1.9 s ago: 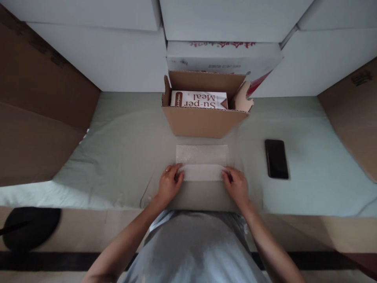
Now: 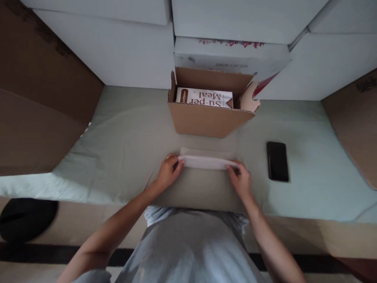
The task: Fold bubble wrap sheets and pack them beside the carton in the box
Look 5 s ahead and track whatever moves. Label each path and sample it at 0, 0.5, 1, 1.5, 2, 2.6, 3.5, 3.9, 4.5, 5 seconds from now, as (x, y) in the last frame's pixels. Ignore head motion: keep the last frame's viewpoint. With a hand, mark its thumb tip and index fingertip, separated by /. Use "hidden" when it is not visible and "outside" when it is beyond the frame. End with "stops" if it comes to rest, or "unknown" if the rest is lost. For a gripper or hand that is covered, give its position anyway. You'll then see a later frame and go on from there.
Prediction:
bubble wrap sheet: (207, 160) (206, 159) (207, 160) (205, 160) (207, 166) (205, 176) (203, 187) (202, 184) (197, 184) (194, 188)
left hand: (183, 161)/(182, 166) (185, 156)/(183, 156) (185, 154)/(184, 147) (189, 166)/(197, 158) (198, 149)/(197, 144) (210, 163)/(209, 164) (204, 164)/(207, 168) (199, 158)/(207, 167) (199, 182)/(207, 175) (202, 175)/(204, 176)
right hand: (229, 167)/(229, 163) (226, 160)/(228, 150) (209, 173)/(212, 155) (221, 166)/(213, 158) (205, 167)/(205, 164) (208, 156)/(208, 150) (216, 169)/(203, 170) (216, 169)/(204, 169) (211, 174)/(199, 171) (210, 182)/(198, 167)

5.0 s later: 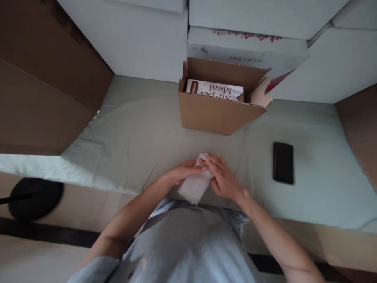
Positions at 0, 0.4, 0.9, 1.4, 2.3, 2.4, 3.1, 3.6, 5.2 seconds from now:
bubble wrap sheet: (197, 181) (203, 175) (207, 168) (204, 174) (216, 166) (231, 162) (256, 95) (252, 96) (231, 125)
open brown cardboard box: (222, 102) (222, 102) (222, 102) (222, 102) (222, 102) (222, 102) (222, 102) (222, 102) (194, 124)
white Su-per Meal carton: (215, 91) (215, 91) (215, 91) (215, 91) (215, 91) (215, 91) (215, 91) (215, 91) (192, 115)
left hand: (206, 169)/(207, 170) (205, 167)/(207, 163) (205, 173)/(207, 169) unknown
right hand: (213, 177)/(204, 161) (211, 170)/(211, 158) (213, 165)/(216, 158) (215, 178)/(205, 175) (220, 171)/(219, 163) (239, 165)/(239, 155) (266, 88)/(263, 83) (247, 95)/(250, 87) unknown

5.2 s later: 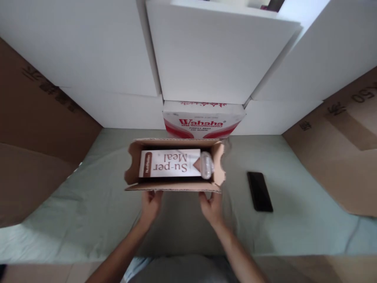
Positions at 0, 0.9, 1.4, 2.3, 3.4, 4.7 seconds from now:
bubble wrap sheet: (206, 165) hidden hidden (198, 190) (194, 205) (195, 198)
open brown cardboard box: (176, 167) (194, 153) (193, 152) (195, 146) stops
white Su-per Meal carton: (171, 164) (188, 144) stops
left hand: (167, 188)/(164, 178) (172, 172)/(157, 135) (174, 168)/(164, 131) (176, 204)/(181, 201) (187, 205)/(189, 194) (166, 214)/(180, 209)

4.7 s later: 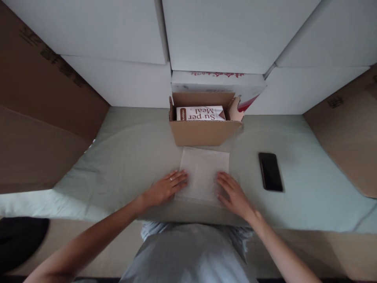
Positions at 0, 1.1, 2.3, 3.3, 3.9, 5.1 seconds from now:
left hand: (175, 188)/(188, 184) (181, 182)/(179, 170) (186, 185)/(187, 178) (182, 168)/(180, 160) (181, 165)/(181, 156) (195, 186)/(204, 181)
right hand: (218, 192)/(215, 177) (224, 184)/(222, 175) (226, 184)/(221, 178) (224, 171)/(225, 166) (217, 175)/(212, 163) (210, 203)/(203, 197)

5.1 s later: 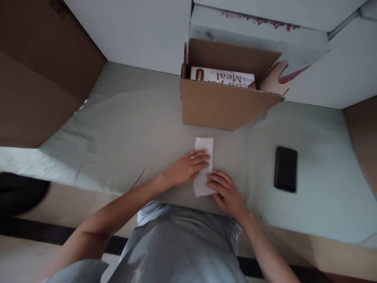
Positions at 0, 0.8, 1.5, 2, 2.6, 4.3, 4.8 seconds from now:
bubble wrap sheet: (204, 167) (205, 158) (207, 161) (204, 155) (207, 166) (286, 50) (281, 51)
white Su-per Meal carton: (223, 78) (223, 78) (223, 78) (223, 78) (223, 78) (212, 76) (212, 81)
left hand: (199, 171)/(209, 167) (199, 164)/(209, 155) (206, 157)/(212, 151) (201, 153)/(202, 143) (207, 174)/(204, 149) (231, 93)/(249, 104) unknown
right hand: (213, 192)/(206, 185) (212, 176)/(211, 165) (214, 168)/(208, 161) (210, 152)/(205, 143) (218, 173)/(219, 156) (270, 77)/(269, 78) (261, 83)/(258, 78)

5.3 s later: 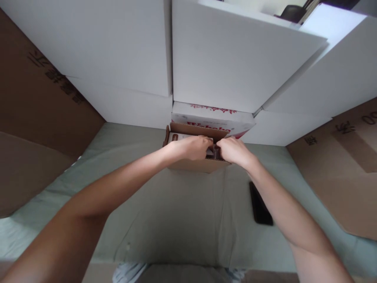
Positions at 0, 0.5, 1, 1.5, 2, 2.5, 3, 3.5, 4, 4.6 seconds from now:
bubble wrap sheet: (217, 153) (218, 158) (218, 158) (218, 158) (218, 158) (227, 156) (240, 153) (204, 208) (193, 221) (195, 213)
open brown cardboard box: (199, 154) (197, 150) (210, 190) (195, 158) (196, 154) (196, 154) (202, 156) stops
white Su-per Meal carton: (190, 143) (190, 144) (201, 178) (188, 153) (197, 150) stops
right hand: (223, 148)/(218, 150) (216, 178)/(218, 166) (214, 210)/(211, 206) (212, 187)/(214, 174) (241, 160)/(241, 148) (215, 149)/(211, 148) (251, 165)/(250, 149) (202, 216)/(202, 209) (207, 213)/(206, 203) (211, 210)/(214, 197)

